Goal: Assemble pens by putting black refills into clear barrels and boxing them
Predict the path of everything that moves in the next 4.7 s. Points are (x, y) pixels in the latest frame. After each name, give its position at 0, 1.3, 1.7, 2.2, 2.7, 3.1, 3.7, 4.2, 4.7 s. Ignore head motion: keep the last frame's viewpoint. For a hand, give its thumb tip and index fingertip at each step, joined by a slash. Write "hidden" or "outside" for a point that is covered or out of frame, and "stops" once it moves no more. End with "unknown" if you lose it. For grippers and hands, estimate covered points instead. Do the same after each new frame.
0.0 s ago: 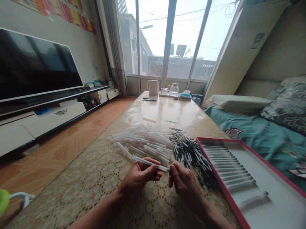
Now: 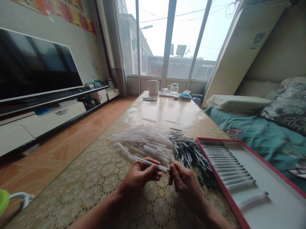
clear pen barrel: (153, 165) (161, 158) (162, 157) (161, 159) (157, 166) (159, 170) (160, 176) (159, 172) (161, 173)
clear pen cap: hidden (141, 164) (142, 155) (144, 155) (146, 162) hidden hidden hidden hidden
left hand: (157, 166)/(158, 164) (142, 166)/(146, 166) (146, 157)/(147, 156) (149, 156)/(149, 157) (149, 157)/(147, 170) (153, 161)/(152, 174) (155, 169)/(151, 180) (155, 164)/(151, 175) (155, 167)/(152, 177)
right hand: (171, 166)/(170, 178) (175, 164)/(172, 165) (179, 163)/(174, 161) (178, 163)/(173, 163) (169, 170)/(167, 172) (167, 174)/(169, 182) (167, 176)/(168, 194) (165, 177)/(167, 182) (168, 177)/(170, 184)

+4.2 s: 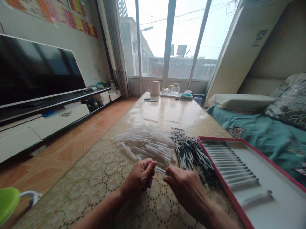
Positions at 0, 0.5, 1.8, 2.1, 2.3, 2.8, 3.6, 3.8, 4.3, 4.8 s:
clear pen barrel: (161, 170) (162, 171) (164, 167) (212, 148) (253, 169) (253, 201) (255, 197) stops
clear pen barrel: hidden hidden hidden hidden hidden hidden hidden (163, 156) (162, 151) (148, 157)
left hand: (157, 162)/(153, 174) (157, 166)/(154, 176) (155, 165)/(155, 160) (151, 160)/(150, 159) (152, 160)/(151, 160) (151, 159)/(150, 161) (145, 153)/(145, 155) (145, 154)/(145, 156) (151, 158)/(151, 160) (152, 157)/(155, 156)
right hand: (167, 175)/(169, 180) (170, 176)/(172, 183) (170, 170)/(170, 181) (216, 155)/(212, 157) (253, 173)/(249, 170) (260, 204)/(257, 205) (192, 172)/(190, 175) (173, 163)/(171, 162) (176, 156)/(176, 157) (177, 157)/(178, 161)

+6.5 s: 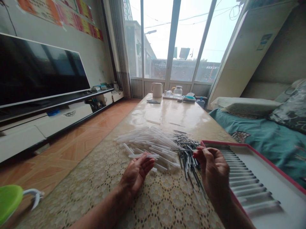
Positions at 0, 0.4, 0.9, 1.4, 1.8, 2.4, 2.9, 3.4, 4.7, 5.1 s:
clear pen barrel: (144, 156) (144, 156) (151, 158) (145, 155) (147, 157) (150, 159) (152, 160) stops
black pen refill: (185, 150) (175, 155) (159, 160) hidden hidden hidden hidden hidden hidden hidden
small black pen end plug: hidden hidden hidden hidden (193, 159) (171, 162) (170, 164) stops
left hand: (147, 155)/(148, 154) (147, 156)/(148, 155) (150, 158)/(152, 156) (146, 155)/(148, 154) (148, 156)/(148, 155) (153, 158)/(152, 157) (155, 160)/(154, 158) (156, 160)/(155, 159) (157, 160)/(157, 160) (157, 161)/(157, 161)
right hand: (204, 149)/(204, 150) (194, 152)/(196, 153) (174, 161)/(173, 163) (207, 164)/(202, 165) (194, 162)/(191, 162) (171, 163)/(173, 164) (169, 166)/(171, 168) (169, 167)/(170, 168) (169, 167)/(169, 171) (169, 168)/(169, 173)

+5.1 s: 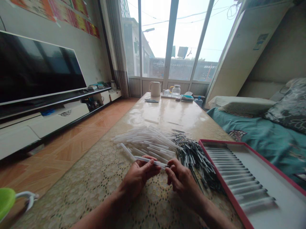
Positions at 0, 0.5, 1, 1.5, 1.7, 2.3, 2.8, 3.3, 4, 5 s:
clear pen barrel: (151, 162) (151, 161) (152, 162) (152, 161) (152, 161) (151, 162) (161, 159) (160, 159) (158, 164) (164, 175)
clear pen cap: hidden hidden hidden hidden hidden hidden (150, 169) (142, 152) (146, 158) hidden
left hand: (155, 161)/(155, 160) (155, 161)/(155, 161) (155, 161)/(155, 161) (156, 162)/(156, 162) (157, 163)/(157, 162) (156, 162)/(158, 162) (153, 171)/(155, 171) (144, 152)/(142, 149) (149, 155)/(146, 159) (162, 171)/(159, 174)
right hand: (167, 168)/(167, 173) (168, 167)/(168, 175) (169, 164)/(170, 176) (168, 164)/(170, 177) (169, 162)/(169, 176) (167, 167)/(164, 170) (172, 161)/(171, 163) (174, 166)/(173, 168) (170, 170)/(170, 173) (168, 178)/(172, 188)

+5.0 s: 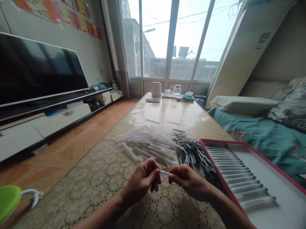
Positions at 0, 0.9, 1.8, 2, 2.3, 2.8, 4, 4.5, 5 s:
clear pen barrel: (164, 172) (265, 205) (256, 199) stops
clear pen barrel: hidden hidden (166, 160) (166, 160) (164, 157) (155, 162) (145, 156) (144, 155) (143, 154)
black pen refill: hidden hidden hidden hidden hidden hidden (190, 151) (171, 156) (171, 155)
left hand: (163, 169)/(159, 173) (162, 165)/(160, 165) (154, 158)/(153, 159) (152, 157)/(150, 157) (153, 158)/(152, 159) (158, 162)/(160, 160) (148, 155)/(149, 155) (146, 155)/(147, 155) (147, 154)/(149, 151)
right hand: (168, 176)/(172, 186) (268, 203)/(269, 204) (196, 170)/(195, 172) (178, 165)/(177, 164) (179, 162)/(176, 162) (173, 166)/(171, 166) (195, 151)/(194, 152) (186, 156)/(184, 159) (187, 155)/(183, 158)

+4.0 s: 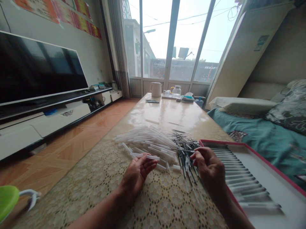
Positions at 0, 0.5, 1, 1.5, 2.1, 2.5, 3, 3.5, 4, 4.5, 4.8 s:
clear pen barrel: (145, 156) (144, 156) (143, 154) (148, 154) (148, 157) (149, 157) (152, 159) (153, 160) stops
black pen refill: (190, 151) (172, 157) (171, 156) (152, 155) hidden hidden hidden hidden hidden hidden hidden
small black pen end plug: hidden hidden hidden hidden hidden (194, 158) (173, 161) (170, 165) stops
left hand: (148, 156)/(149, 156) (146, 155)/(148, 155) (147, 155)/(149, 152) (145, 155)/(147, 153) (148, 156)/(148, 156) (150, 157)/(149, 156) (153, 159)/(152, 158) (156, 160)/(154, 159) (156, 160)/(155, 160) (158, 161)/(157, 161) (158, 161)/(157, 161)
right hand: (196, 152)/(194, 153) (186, 157)/(184, 160) (188, 156)/(184, 159) (186, 157)/(183, 161) (202, 163)/(197, 164) (198, 162)/(192, 159) (174, 162)/(173, 163) (171, 165)/(171, 165) (169, 167)/(171, 168) (170, 166)/(171, 171) (172, 164)/(171, 173)

